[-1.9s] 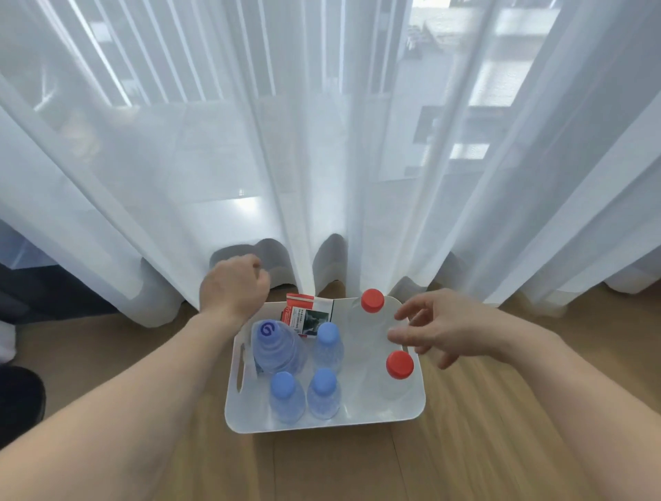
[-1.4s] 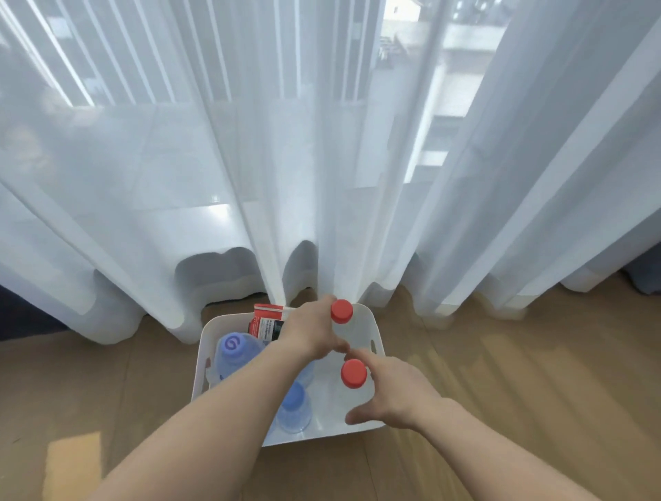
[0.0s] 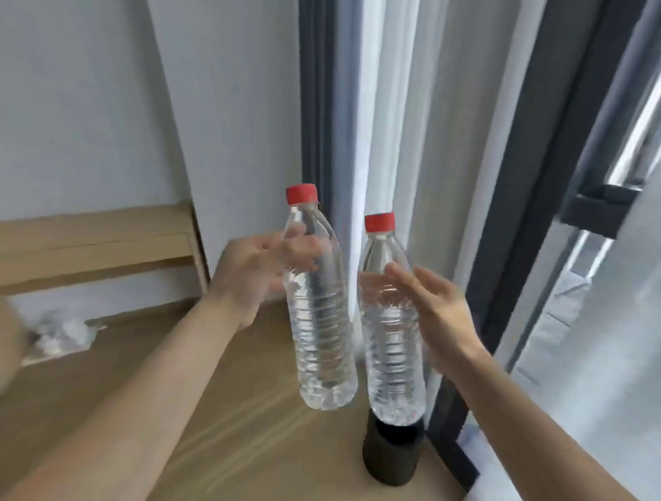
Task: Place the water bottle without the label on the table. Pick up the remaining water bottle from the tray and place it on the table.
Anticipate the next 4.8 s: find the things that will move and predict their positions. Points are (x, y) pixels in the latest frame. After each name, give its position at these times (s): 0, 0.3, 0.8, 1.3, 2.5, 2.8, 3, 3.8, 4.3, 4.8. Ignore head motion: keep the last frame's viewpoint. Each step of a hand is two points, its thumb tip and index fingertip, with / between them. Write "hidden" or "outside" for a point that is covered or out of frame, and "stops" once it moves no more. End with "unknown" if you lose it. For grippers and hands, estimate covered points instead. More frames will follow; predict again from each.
red-capped clear water bottle: (319, 305) (17, 273) outside outside outside outside outside outside outside hidden
red-capped clear water bottle: (390, 325) (72, 252) outside outside outside outside outside outside outside hidden
left hand: (319, 249)/(320, 253) (12, 220)/(41, 231) outside outside outside outside outside outside outside (12, 178)/(11, 179)
right hand: (384, 272)/(374, 274) (82, 210)/(82, 222) outside outside outside outside outside outside outside (12, 188)/(9, 186)

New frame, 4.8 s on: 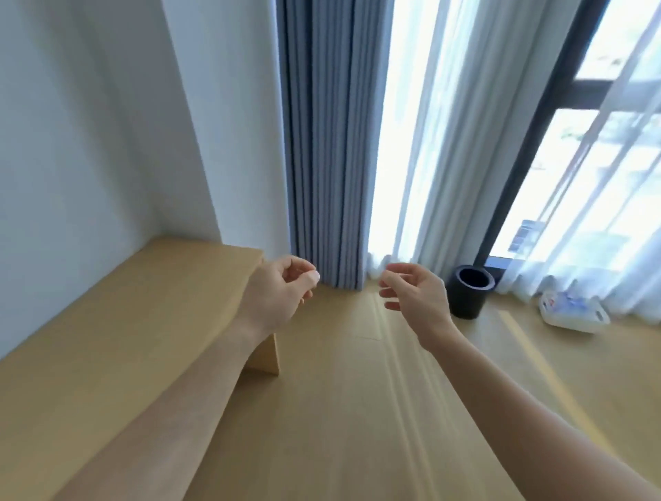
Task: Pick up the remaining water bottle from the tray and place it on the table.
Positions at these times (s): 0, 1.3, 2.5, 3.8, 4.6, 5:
small blue-capped water bottle: hidden (574, 304) (574, 304) (593, 292) outside outside
small blue-capped water bottle: hidden (578, 311) (578, 311) (602, 299) outside outside
left hand: (314, 273)/(317, 275) (597, 174)/(600, 175) (635, 213)/(638, 213) (597, 291)/(595, 289) outside outside
right hand: (384, 273)/(383, 270) (653, 207)/(652, 203) outside (599, 299)/(601, 301) outside outside

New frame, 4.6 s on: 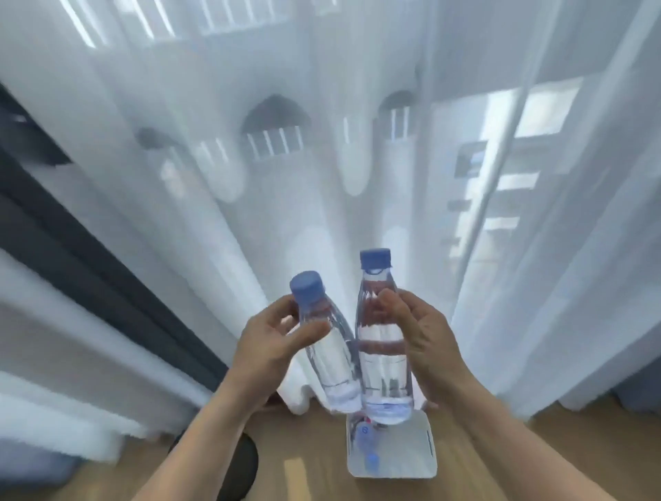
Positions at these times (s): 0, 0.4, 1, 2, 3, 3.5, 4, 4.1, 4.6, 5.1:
small blue-capped water bottle: (328, 346) outside hidden hidden hidden hidden hidden hidden hidden hidden
small blue-capped water bottle: (383, 339) outside hidden hidden hidden hidden hidden hidden hidden hidden
left hand: (333, 329)/(330, 305) outside unknown
right hand: (380, 294)/(363, 302) outside unknown

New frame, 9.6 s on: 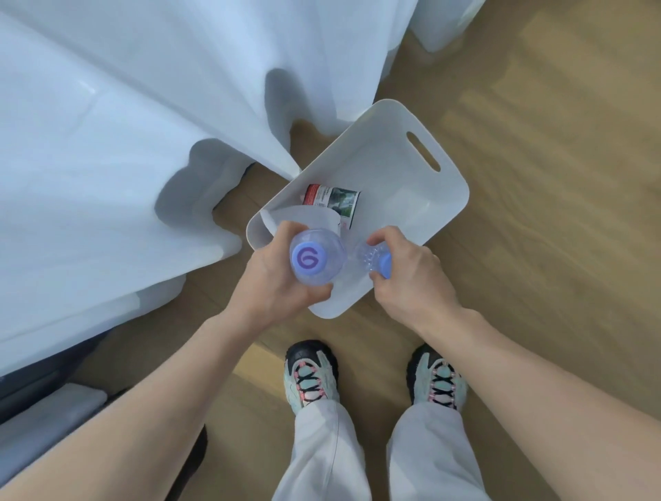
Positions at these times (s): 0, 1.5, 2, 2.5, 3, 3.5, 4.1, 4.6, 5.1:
peeled plastic bottle label: (299, 218) hidden hidden hidden (297, 299) hidden hidden hidden hidden

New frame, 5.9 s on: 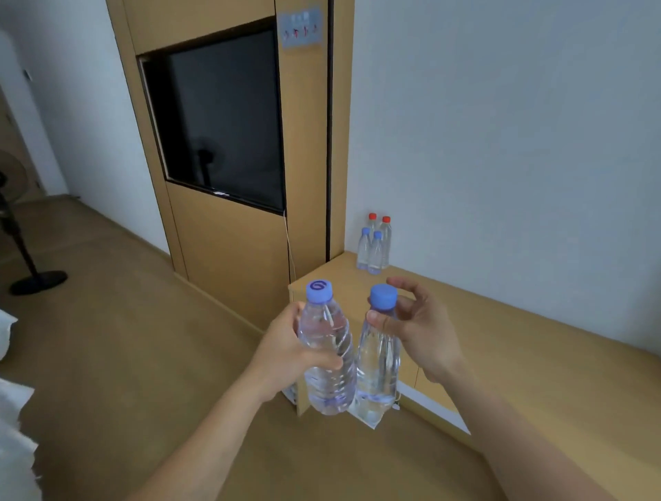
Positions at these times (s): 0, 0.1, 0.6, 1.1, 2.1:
small blue-capped water bottle: (379, 351) (363, 319) (361, 256) (367, 245) (362, 245)
large water bottle with purple logo cap: (326, 349) (323, 320) (340, 260) (351, 245) (354, 245)
left hand: (339, 367)/(325, 321) (336, 331)/(323, 299) (350, 263)/(343, 249) (357, 249)/(355, 240) (356, 249)/(359, 240)
right hand: (366, 317)/(382, 283) (351, 293)/(366, 264) (360, 250)/(370, 230) (364, 242)/(375, 231) (361, 243)/(371, 237)

